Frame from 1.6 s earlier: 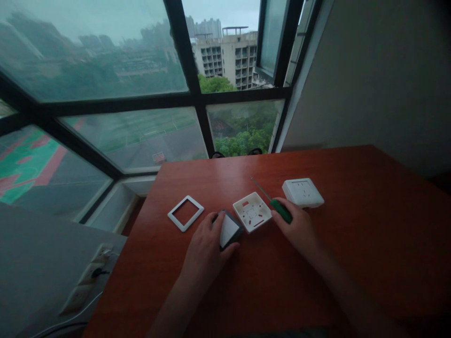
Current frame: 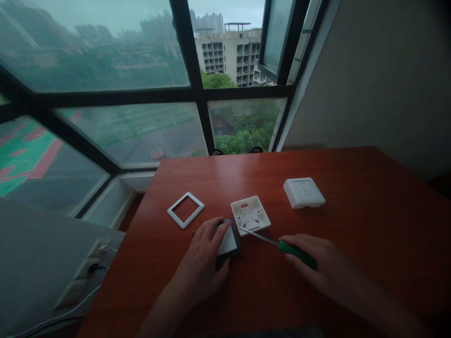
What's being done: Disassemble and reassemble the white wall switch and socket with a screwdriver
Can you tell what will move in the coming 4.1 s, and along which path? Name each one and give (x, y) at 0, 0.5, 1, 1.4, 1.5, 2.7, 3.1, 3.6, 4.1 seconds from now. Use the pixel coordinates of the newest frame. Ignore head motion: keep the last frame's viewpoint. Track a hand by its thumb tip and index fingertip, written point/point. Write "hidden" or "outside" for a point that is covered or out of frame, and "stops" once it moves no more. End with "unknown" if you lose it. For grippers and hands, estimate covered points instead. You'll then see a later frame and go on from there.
green-handled screwdriver: (283, 246) (282, 250) (269, 238) (257, 227) (265, 224) (284, 257) (285, 255) (270, 249) hidden
dark gray switch module: (226, 240) (229, 244) (230, 244) (230, 245) (232, 245) (229, 249) (229, 249) (232, 248) (235, 250)
white rocker cover: (229, 239) (233, 243) (234, 244) (234, 246) (235, 246) (203, 211) (222, 207) (225, 210) (225, 210)
left hand: (222, 258)/(232, 223) (238, 261)/(234, 223) (240, 257)/(238, 228) (241, 255)/(240, 228) (242, 257)/(240, 228) (210, 216)/(206, 201) (225, 216)/(225, 198) (226, 267)/(226, 227) (234, 268)/(233, 231)
right hand: (287, 255)/(276, 242) (291, 257)/(281, 257) unknown

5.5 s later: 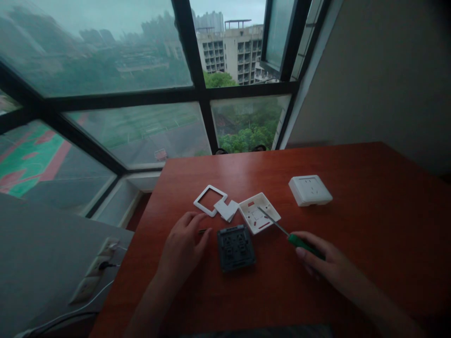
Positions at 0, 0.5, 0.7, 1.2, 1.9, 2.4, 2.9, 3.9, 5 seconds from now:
green-handled screwdriver: (292, 239) (289, 213) (280, 204) (278, 215) (282, 218) (281, 218) (281, 218) (288, 218) (289, 218)
dark gray switch module: (235, 248) (237, 248) (237, 250) (257, 224) (262, 219) (263, 219) (264, 218) (269, 219) (269, 219)
white open mounting box: (259, 213) (259, 213) (259, 213) (259, 213) (267, 219) (269, 219) (268, 219) (271, 222) (271, 222)
small metal screw: (202, 230) (202, 230) (202, 230) (202, 230) (202, 230) (202, 230) (202, 230) hidden (245, 215)
left hand: (210, 228)/(210, 216) (235, 272)/(239, 233) (235, 270)/(239, 233) (258, 245)/(256, 207) (262, 239)/(263, 208) (264, 234)/(265, 208) (264, 235)/(265, 208) (206, 229)/(211, 230) (240, 218)/(245, 219)
right hand: (295, 248)/(289, 240) (285, 218)/(285, 216) (276, 210)/(277, 207) (274, 222)/(271, 219) (277, 223)/(272, 220) (276, 224)/(271, 219) (276, 224)/(272, 219) (281, 224)/(275, 217) (282, 223)/(277, 220)

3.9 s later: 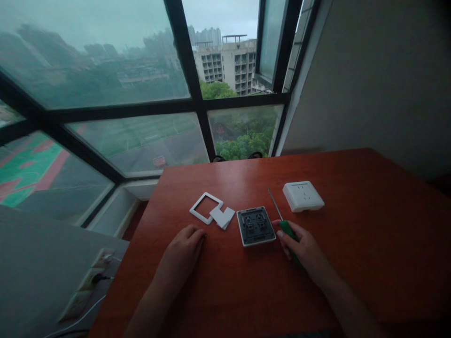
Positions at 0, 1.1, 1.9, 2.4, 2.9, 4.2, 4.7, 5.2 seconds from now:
green-handled screwdriver: (283, 224) (284, 224) (283, 218) (294, 214) (319, 199) (295, 209) stops
small metal screw: hidden (241, 222) (274, 221) hidden hidden (262, 220) stops
left hand: (203, 237)/(208, 238) (236, 225)/(241, 226) (266, 228)/(272, 223) (259, 221)/(264, 217) (260, 220)/(266, 218) (264, 222)/(268, 221) stops
right hand: (277, 230)/(271, 223) (278, 229)/(273, 226) (273, 225)/(272, 223) (298, 226)/(289, 211) (337, 209)/(321, 193) (302, 198)/(296, 189) stops

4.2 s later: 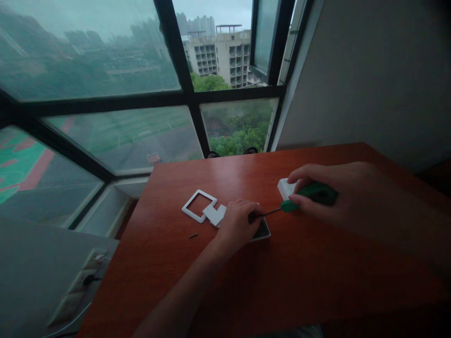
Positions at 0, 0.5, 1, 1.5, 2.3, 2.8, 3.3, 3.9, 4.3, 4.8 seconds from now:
green-handled screwdriver: (289, 206) (289, 205) (288, 203) (284, 201) (266, 200) (270, 201) stops
left hand: (258, 218)/(263, 218) (258, 218)/(263, 218) (258, 219)/(264, 218) (258, 219)/(264, 217) (257, 219)/(261, 219) (257, 243)/(256, 208) (258, 242)/(257, 207) stops
right hand: (296, 195)/(290, 185) (297, 193)/(291, 185) (296, 192)/(289, 187) (292, 194)/(277, 188) (266, 191)/(263, 189) (271, 190)/(269, 184) (275, 194)/(267, 183) (265, 187)/(274, 182) stops

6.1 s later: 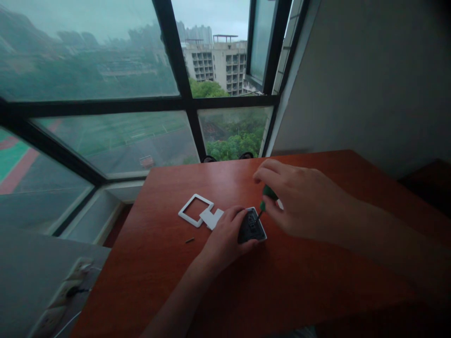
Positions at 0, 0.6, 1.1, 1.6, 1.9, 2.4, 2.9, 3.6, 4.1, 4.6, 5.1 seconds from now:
left hand: (254, 243)/(253, 212) (255, 245)/(253, 212) (253, 244)/(252, 212) (253, 244)/(253, 212) (254, 241)/(252, 211) (258, 215)/(259, 219) (258, 216)/(258, 218) (260, 227)/(260, 216) (252, 248)/(253, 212) stops
right hand: (263, 193)/(261, 187) (260, 190)/(267, 185) (266, 194)/(270, 188) (266, 198)/(263, 192) (256, 192)/(267, 188) (266, 195)/(263, 189) (259, 194)/(267, 192) (267, 197)/(262, 195) (270, 199)/(263, 191) (269, 200)/(260, 192) (261, 190)/(279, 192)

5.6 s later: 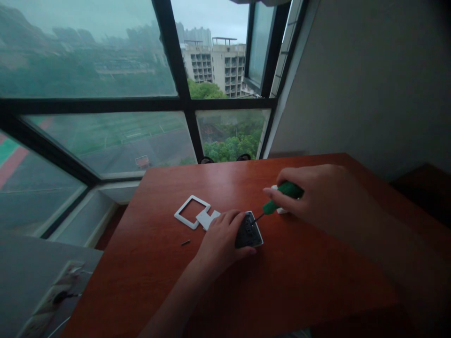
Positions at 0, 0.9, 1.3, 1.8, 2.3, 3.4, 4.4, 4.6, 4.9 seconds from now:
green-handled screwdriver: (271, 207) (267, 217) stops
small metal screw: (185, 243) hidden hidden (234, 225) (234, 229) stops
left hand: (253, 253)/(250, 214) (185, 246)/(191, 248) (191, 255)/(201, 256) (227, 228)/(234, 229) stops
right hand: (269, 190)/(284, 191) (278, 223)/(274, 220) stops

